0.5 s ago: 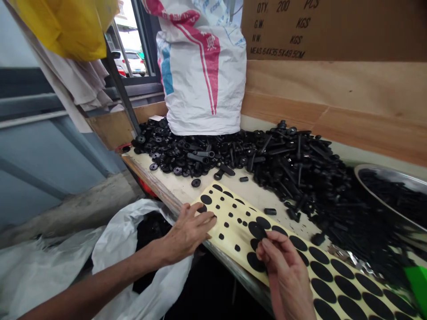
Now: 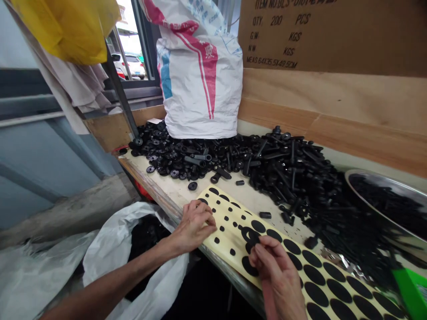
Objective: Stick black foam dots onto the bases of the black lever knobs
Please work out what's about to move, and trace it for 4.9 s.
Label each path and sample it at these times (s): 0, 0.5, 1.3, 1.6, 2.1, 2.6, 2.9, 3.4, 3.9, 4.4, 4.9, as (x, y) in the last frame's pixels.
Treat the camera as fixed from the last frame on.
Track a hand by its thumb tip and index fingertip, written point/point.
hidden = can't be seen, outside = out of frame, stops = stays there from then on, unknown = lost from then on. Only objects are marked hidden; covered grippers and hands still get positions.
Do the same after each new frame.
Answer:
yellow sheet of black foam dots: (284, 253) (288, 258) (284, 257) (282, 257) (282, 255) (286, 263) (287, 265) (287, 265) (281, 258) stops
black foam ring: (251, 236) (248, 236) (244, 238) (244, 238) (244, 239) (251, 231) (248, 213) (235, 211) (236, 207) stops
left hand: (215, 227)/(215, 229) (219, 220)/(218, 226) (219, 215)/(219, 219) (219, 215)/(218, 217) (213, 222)/(219, 216) (222, 224)/(225, 220) (235, 245)/(241, 243) (202, 218)/(205, 216) (210, 233)/(224, 229) (213, 218)/(216, 222) (216, 212)/(216, 214)
right hand: (256, 242)/(261, 240) (256, 241)/(258, 240) (255, 242)/(252, 239) (255, 244)/(252, 240) (256, 245)/(252, 241) (254, 244)/(259, 236) (246, 245)/(253, 223) (231, 227)/(237, 213) (231, 224)/(236, 209) (231, 220)/(237, 209) (233, 222)/(239, 210)

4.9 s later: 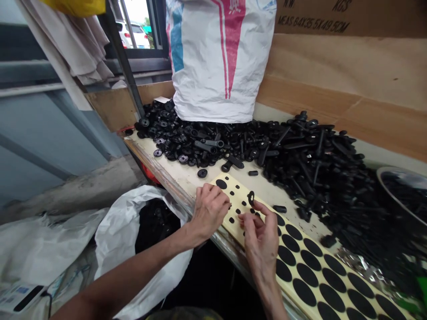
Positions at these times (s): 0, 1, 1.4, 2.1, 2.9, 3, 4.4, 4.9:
black foam ring: (251, 198) (253, 199) (251, 201) (241, 194) (248, 219) (250, 218) hidden hidden
left hand: (228, 202)/(227, 205) (211, 206)/(217, 203) (221, 206)/(231, 191) (192, 193)/(194, 186) (246, 214)/(239, 211) (245, 212)/(237, 209) (226, 168)/(226, 168) (311, 172)/(319, 159)
right hand: (247, 214)/(254, 203) (251, 216)/(256, 205) (250, 215)/(253, 205) (242, 211)/(244, 199) (263, 232)/(258, 219) (270, 233)/(277, 215) unknown

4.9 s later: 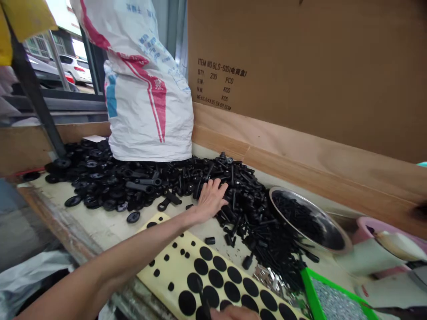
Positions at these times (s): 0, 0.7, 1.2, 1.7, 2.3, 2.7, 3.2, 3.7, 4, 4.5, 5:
black foam ring: hidden (244, 237) (226, 257) (207, 280) (192, 280) (192, 278) (188, 278) (187, 278) (186, 278) (185, 278) (181, 276)
black lever knob: hidden (199, 278) (187, 289) (165, 262) (183, 262) (182, 262) (182, 261) (182, 261) (181, 260) (180, 257) (175, 259)
left hand: (227, 203)/(230, 191) (218, 294)/(211, 275) outside/(199, 282) (162, 268)/(175, 258) (178, 268)/(187, 257) (179, 266)/(189, 257) (177, 266)/(186, 256) (177, 267)/(186, 255) (177, 266)/(186, 254) (179, 268)/(186, 249) (177, 275)/(177, 255)

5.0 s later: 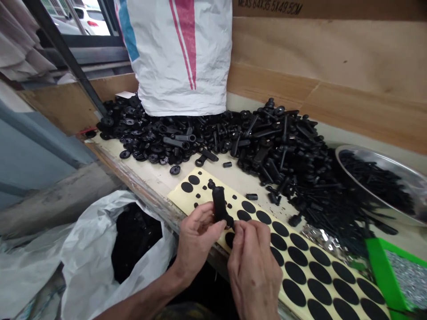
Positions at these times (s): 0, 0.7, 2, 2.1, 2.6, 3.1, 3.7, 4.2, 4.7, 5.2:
yellow sheet of black foam dots: (279, 251) (279, 251) (279, 251) (279, 251) (240, 232) (263, 250) stops
black foam ring: (229, 222) (211, 230) hidden hidden hidden hidden hidden hidden hidden hidden
black lever knob: (220, 207) (205, 209) hidden hidden hidden hidden hidden hidden hidden hidden
black foam ring: (187, 187) (187, 187) (187, 187) (184, 187) (175, 198) (218, 199) (290, 231) (318, 235) (349, 240) (296, 196)
black lever knob: hidden hidden hidden hidden hidden hidden hidden hidden (273, 164) (254, 211)
left hand: (225, 220)/(222, 204) (204, 219)/(206, 209) (181, 194)/(188, 192) (181, 194)/(187, 193) (174, 199)/(180, 188) (215, 201)/(216, 205) (295, 234)/(288, 236) unknown
right hand: (239, 230)/(235, 225) (218, 226)/(214, 229) (190, 189)/(190, 192) (189, 189)/(189, 192) (183, 198)/(182, 201) (233, 207)/(238, 191) (299, 237)/(289, 242) unknown

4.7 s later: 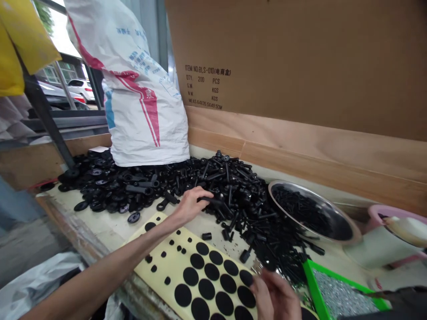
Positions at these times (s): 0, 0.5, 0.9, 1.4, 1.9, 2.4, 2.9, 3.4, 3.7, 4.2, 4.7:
black foam ring: (266, 265) (220, 230) (209, 255) (195, 270) (194, 270) (193, 268) (192, 266) (193, 267) (191, 265) (180, 269) hidden
black lever knob: (215, 204) (190, 250) (181, 251) (186, 253) (187, 251) (185, 251) (186, 249) (184, 249) (181, 249) (172, 252) hidden
left hand: (209, 202)/(215, 199) (192, 246)/(199, 238) (182, 245)/(192, 251) (187, 248)/(198, 246) (189, 247)/(198, 249) (187, 246)/(196, 247) (186, 246)/(196, 242) (189, 256)/(192, 241) (189, 261)/(189, 245) (177, 256)/(182, 248) (85, 268)/(86, 272)
right hand: (257, 274)/(269, 270) (196, 263)/(222, 239) (220, 265)/(220, 275) (203, 274)/(202, 291) (204, 273)/(205, 288) (202, 271)/(204, 283) (202, 269)/(202, 280) (201, 267)/(200, 279) (200, 265)/(198, 281) (206, 258)/(200, 262) (161, 248)/(160, 254)

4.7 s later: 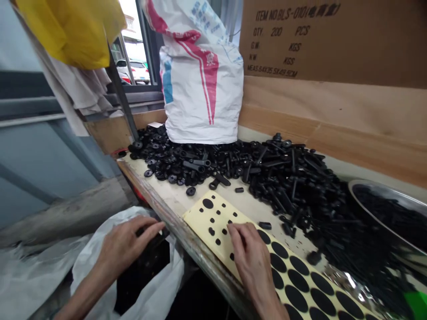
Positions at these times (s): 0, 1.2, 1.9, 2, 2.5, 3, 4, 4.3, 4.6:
yellow sheet of black foam dots: (274, 271) (263, 257) (262, 255) (262, 256) (271, 261) (261, 270) stops
black foam ring: (207, 204) (207, 204) (205, 205) (205, 205) (218, 211) (252, 221) (319, 257) (310, 246) hidden
black lever knob: hidden hidden hidden hidden hidden hidden hidden (269, 194) (279, 223)
left hand: (169, 225)/(167, 227) (202, 197)/(212, 201) (209, 199)/(209, 201) (210, 202)/(209, 203) (213, 197)/(212, 198) (251, 222)/(248, 225) (280, 199)/(282, 204) (272, 187)/(267, 192) (280, 215)/(274, 218)
right hand: (231, 226)/(226, 230) (211, 208)/(208, 210) (213, 209)/(209, 210) (213, 209)/(208, 210) (224, 213)/(221, 214) (270, 234)/(265, 219) (340, 274)/(339, 279) (316, 257)/(324, 252) (290, 249)/(314, 241)

